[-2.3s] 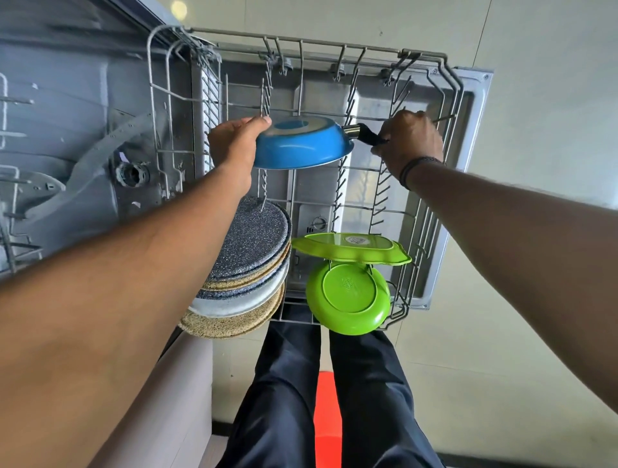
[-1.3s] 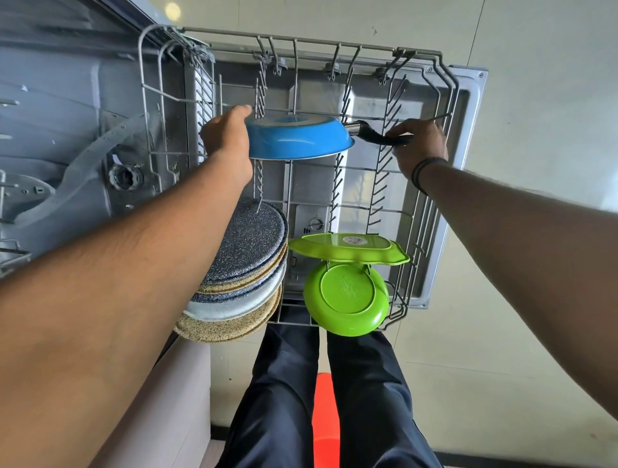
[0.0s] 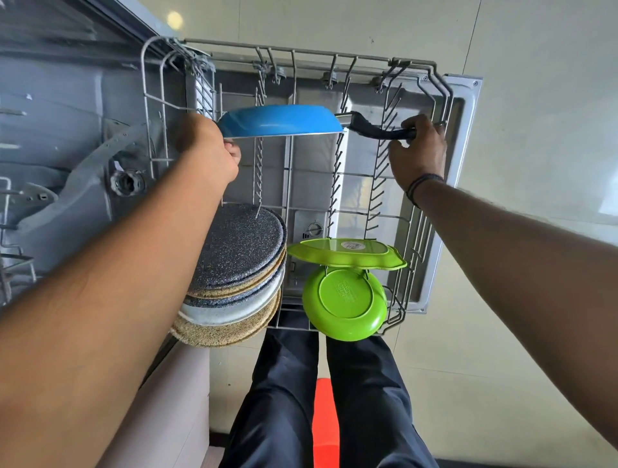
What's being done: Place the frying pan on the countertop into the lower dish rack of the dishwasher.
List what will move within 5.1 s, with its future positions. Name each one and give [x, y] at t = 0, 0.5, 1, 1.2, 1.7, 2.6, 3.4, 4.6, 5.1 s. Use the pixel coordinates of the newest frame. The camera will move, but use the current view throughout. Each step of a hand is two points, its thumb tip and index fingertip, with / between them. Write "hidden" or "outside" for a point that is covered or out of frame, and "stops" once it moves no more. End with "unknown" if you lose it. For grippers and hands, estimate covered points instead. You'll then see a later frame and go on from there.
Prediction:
blue frying pan: [282, 122] [277, 93] [291, 132] [290, 142] [289, 133] [289, 132] [295, 134] stops
left hand: [208, 132]/[211, 124] [190, 89]/[204, 79] [235, 121]/[241, 125] [227, 128]/[241, 136] [235, 126]/[240, 130] [217, 136]/[240, 155] outside/[24, 334] unknown
right hand: [400, 143]/[402, 125] [396, 137]/[396, 128] [404, 136]/[399, 125] [404, 136]/[399, 123] [403, 138]/[396, 131] [397, 149]/[414, 125] [356, 445]/[363, 444] unknown

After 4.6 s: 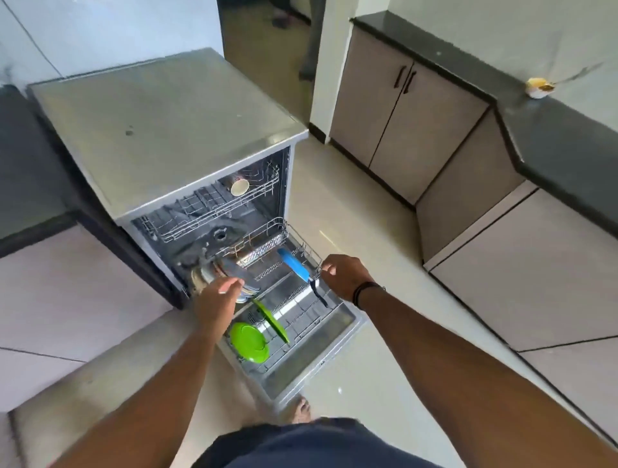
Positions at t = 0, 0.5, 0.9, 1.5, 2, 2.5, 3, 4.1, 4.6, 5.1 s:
lower wire dish rack: [270, 294] [270, 294] [270, 294] [270, 294] [270, 294] [272, 289] [271, 294] [258, 272] [246, 254] [234, 238]
left hand: [242, 283]/[242, 285] [259, 306]/[258, 310] [332, 300]/[318, 294] [301, 328]/[293, 327] [302, 344]/[296, 350] [292, 341]/[286, 346] [285, 351]/[283, 352] [266, 332]/[267, 328] [250, 309]/[253, 302] [234, 289]/[236, 285]
right hand: [327, 272]/[321, 270] [328, 266]/[325, 263] [347, 250]/[346, 256] [321, 279]/[320, 282] [329, 310]/[326, 307] [329, 309]/[325, 301] [312, 327]/[311, 320] [292, 309]/[296, 306] [278, 290]/[279, 285] [264, 271]/[258, 253]

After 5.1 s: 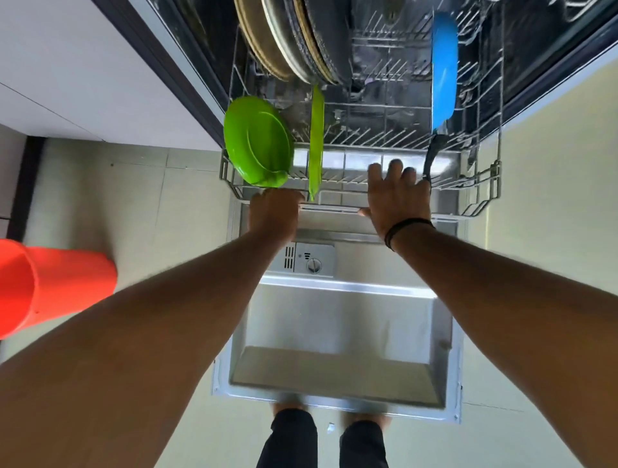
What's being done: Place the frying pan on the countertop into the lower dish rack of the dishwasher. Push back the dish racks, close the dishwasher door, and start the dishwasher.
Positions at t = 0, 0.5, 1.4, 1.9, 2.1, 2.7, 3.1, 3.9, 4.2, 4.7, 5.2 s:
lower wire dish rack: [365, 101] [367, 76] [370, 41] [370, 45] [371, 44] [369, 83] stops
steel dishwasher door: [346, 285] [346, 285] [346, 285] [346, 285] [346, 285] [346, 285] [346, 285] [344, 286] [344, 285] [348, 287] [376, 276]
left hand: [288, 202]/[300, 196] [295, 163]/[296, 163] [298, 104]/[298, 104] [296, 110]/[298, 111] [298, 124]/[298, 104] [291, 295]/[275, 265] [307, 423]/[290, 406] [276, 389]/[280, 388] [279, 386]/[279, 385] [265, 426]/[269, 431] outside
right hand: [365, 214]/[383, 171] [379, 168]/[383, 131] [381, 100]/[382, 66] [383, 101]/[381, 69] [379, 97]/[380, 65] [350, 321]/[367, 280] [318, 445]/[326, 398] [323, 427]/[316, 382] [320, 419]/[317, 380] [316, 467]/[313, 420] outside/[344, 441]

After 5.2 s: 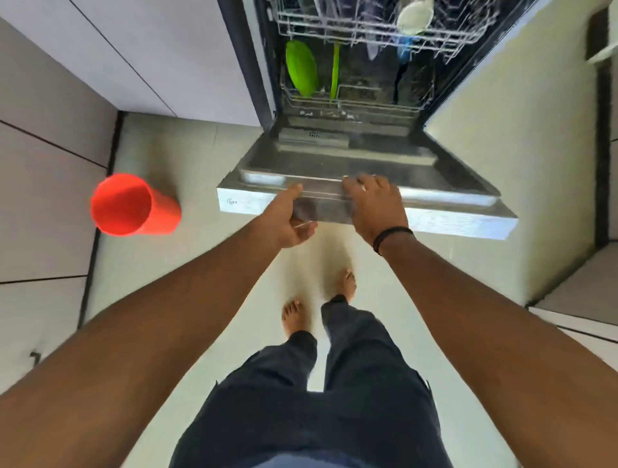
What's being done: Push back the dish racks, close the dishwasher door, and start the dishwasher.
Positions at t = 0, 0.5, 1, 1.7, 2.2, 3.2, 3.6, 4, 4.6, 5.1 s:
steel dishwasher door: [359, 169] [375, 117] [386, 55] [388, 59] [388, 63] [387, 69] [385, 70] [383, 68] [363, 77] [363, 77]
left hand: [307, 189]/[308, 205] [320, 99]/[308, 109] outside outside outside outside outside outside outside unknown
right hand: [361, 208]/[350, 182] [379, 108]/[370, 91] outside outside outside outside outside outside outside unknown

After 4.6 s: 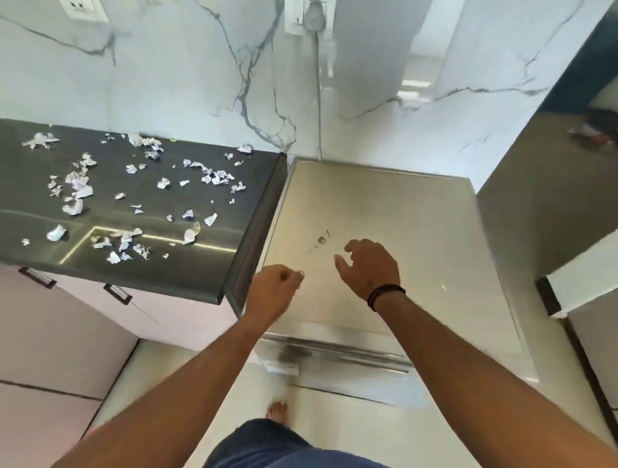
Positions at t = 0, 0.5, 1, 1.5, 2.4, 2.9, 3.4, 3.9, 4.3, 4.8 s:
left hand: [302, 270]/[299, 286] [286, 119]/[276, 87] [277, 68]/[257, 14] [285, 57]/outside [288, 68]/outside [277, 70]/outside [291, 169]/[283, 122] [316, 279]/[319, 241] [335, 375]/[362, 325] [378, 364]/[399, 328]
right hand: [336, 254]/[345, 249] [290, 99]/[304, 85] [286, 71]/[301, 28] [283, 66]/[294, 21] [287, 84]/[288, 46] [287, 83]/[290, 44] [307, 154]/[317, 138] [334, 286]/[348, 269] [380, 395]/[400, 361] [384, 428]/[415, 398]

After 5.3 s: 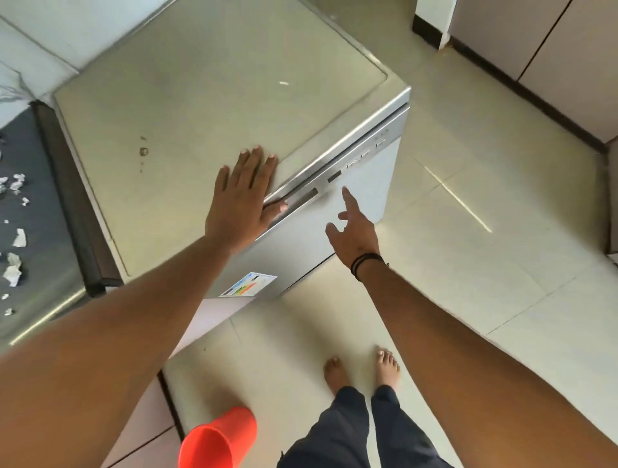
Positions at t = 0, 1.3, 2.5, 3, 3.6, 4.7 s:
left hand: [283, 201]/[267, 160] [207, 251]/[193, 211] stops
right hand: [332, 225]/[348, 187] [219, 315]/[224, 268] [190, 322]/[192, 286] [189, 324]/[193, 286] [188, 331]/[195, 289] [224, 299]/[237, 257]

